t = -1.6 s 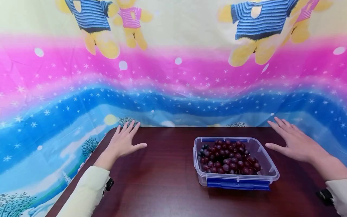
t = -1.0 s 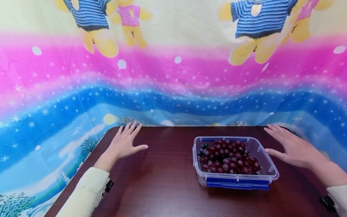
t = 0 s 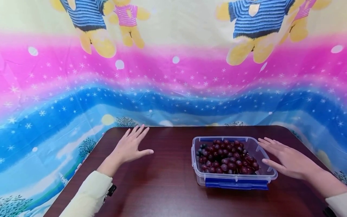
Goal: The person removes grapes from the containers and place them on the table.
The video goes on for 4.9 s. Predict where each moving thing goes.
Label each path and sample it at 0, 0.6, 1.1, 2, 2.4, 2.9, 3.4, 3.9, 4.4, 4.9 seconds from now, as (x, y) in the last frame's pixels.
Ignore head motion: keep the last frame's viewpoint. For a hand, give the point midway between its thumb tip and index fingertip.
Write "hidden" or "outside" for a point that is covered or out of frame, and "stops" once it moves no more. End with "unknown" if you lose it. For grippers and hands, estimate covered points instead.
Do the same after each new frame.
dark purple grape bunch: (221, 149) (221, 149) (221, 149) (221, 149) (221, 149) (221, 149) (221, 149) (221, 149) (221, 149) (228, 149)

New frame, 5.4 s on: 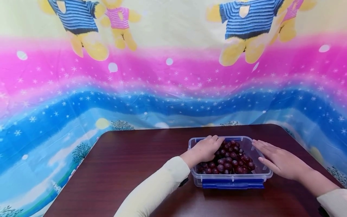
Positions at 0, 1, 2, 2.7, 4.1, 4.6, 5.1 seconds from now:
dark purple grape bunch: (222, 149) (224, 147) (220, 144) (215, 141) (182, 122) (176, 125) (176, 131)
left hand: (222, 147) (225, 139) (221, 132) (216, 127) (180, 108) (172, 112) (173, 119)

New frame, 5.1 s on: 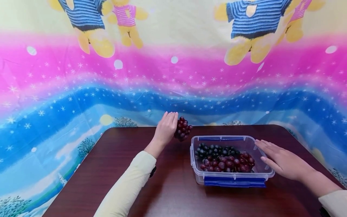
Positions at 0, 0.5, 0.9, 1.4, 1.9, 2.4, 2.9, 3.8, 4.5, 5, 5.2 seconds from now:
dark purple grape bunch: (179, 129) (180, 129) (178, 132) (177, 134) (175, 135) stops
left hand: (177, 117) (174, 123) (171, 128) (168, 133) (167, 136) (168, 138) (168, 136) (169, 137) (173, 133) (181, 128) (186, 128)

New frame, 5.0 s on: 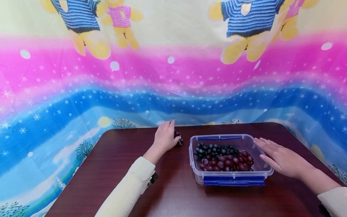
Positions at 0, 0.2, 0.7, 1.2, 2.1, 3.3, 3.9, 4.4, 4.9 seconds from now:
red grape bunch: (229, 161) (229, 161) (229, 161) (229, 161) (229, 161) (229, 161) (236, 160) stops
left hand: (179, 129) (184, 128) (199, 131) (223, 140) (242, 159) (238, 165) (237, 166) (236, 165) (236, 161)

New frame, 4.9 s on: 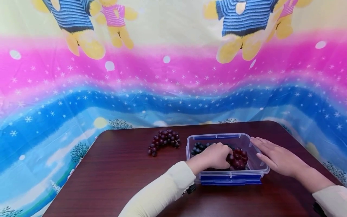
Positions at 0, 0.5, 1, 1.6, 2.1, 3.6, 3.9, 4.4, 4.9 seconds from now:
red grape bunch: (232, 159) (229, 154) (228, 147) (226, 149) (224, 150) (202, 128) (192, 124) (171, 124) (153, 125)
left hand: (232, 161) (231, 154) (231, 142) (234, 140) (233, 137) (206, 112) (193, 110) (171, 112) (151, 113)

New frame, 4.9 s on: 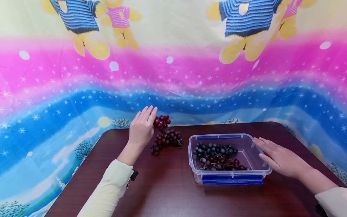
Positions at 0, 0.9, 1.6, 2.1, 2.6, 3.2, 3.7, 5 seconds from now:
red grape bunch: (156, 124) (137, 129) (136, 132) (136, 133) (135, 137) (135, 137) (135, 138) (133, 139)
left hand: (154, 113) (136, 121) (134, 123) (134, 125) (131, 131) (131, 134) (130, 134) (128, 136)

